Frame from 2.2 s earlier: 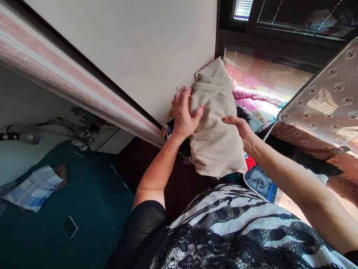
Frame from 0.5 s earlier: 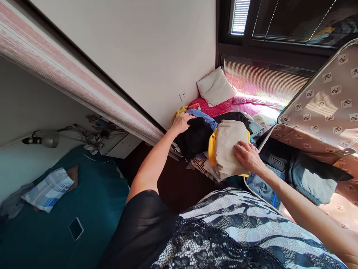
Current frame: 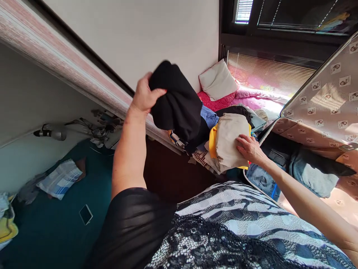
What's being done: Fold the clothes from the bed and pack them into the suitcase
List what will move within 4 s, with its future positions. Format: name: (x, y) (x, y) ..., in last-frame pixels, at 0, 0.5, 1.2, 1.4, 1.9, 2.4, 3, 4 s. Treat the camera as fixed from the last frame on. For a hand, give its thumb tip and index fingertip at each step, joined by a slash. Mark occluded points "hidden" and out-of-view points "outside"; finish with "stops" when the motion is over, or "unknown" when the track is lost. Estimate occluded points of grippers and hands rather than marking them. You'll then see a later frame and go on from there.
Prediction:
black folded garment: (175, 101) (210, 42) (228, 140) (229, 143) (230, 142) (232, 142) (231, 140) (231, 139)
left hand: (172, 86)/(161, 81) (199, 25)/outside (238, 174)/(243, 161) (223, 151)/(226, 149) (226, 116)/(224, 108) (227, 127)/(230, 121) (238, 145)/(238, 146) (220, 164)/(223, 159)
right hand: (238, 146)/(234, 140) (239, 148)/(235, 143) (239, 151)/(235, 143) (241, 148)/(238, 141) (254, 138)/(252, 137) (244, 121)/(249, 110) (249, 139)/(246, 140) (242, 127)/(237, 128)

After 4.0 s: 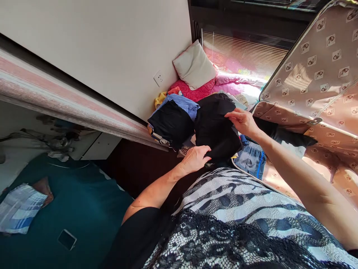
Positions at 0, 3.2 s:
black folded garment: (217, 131) (222, 146)
right hand: (227, 117)/(222, 118) outside/(277, 2)

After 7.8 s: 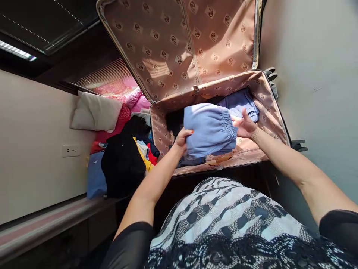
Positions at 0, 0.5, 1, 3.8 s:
blue elastic-waist folded pants: (209, 130) (230, 133) (245, 135) (250, 136)

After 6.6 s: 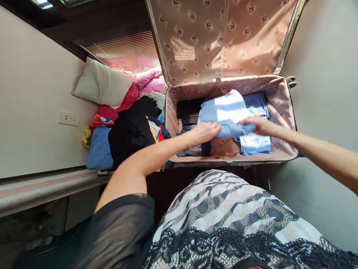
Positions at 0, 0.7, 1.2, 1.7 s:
light blue folded garment: (225, 116) (224, 139) stops
left hand: (214, 130)/(216, 131) (213, 155)/(218, 151) (214, 156)/(223, 148) (213, 151)/(216, 148)

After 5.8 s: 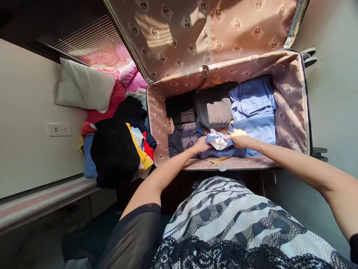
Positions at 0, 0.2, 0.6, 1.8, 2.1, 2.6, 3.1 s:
light blue folded garment: (220, 145) (221, 137) (223, 135) (217, 137) stops
blue folded garment: (88, 156) (88, 156) (88, 156) (88, 156) (92, 161) (34, 158) outside
left hand: (216, 145)/(214, 138) (207, 131)/(203, 125) (215, 147)/(220, 130) (184, 164)/(192, 157) (72, 178)/(76, 177) unknown
right hand: (233, 140)/(229, 139) (233, 130)/(228, 122) (233, 152)/(224, 150) (223, 145)/(216, 138) (221, 144)/(215, 135) (209, 138)/(210, 131) (122, 169)/(133, 142)

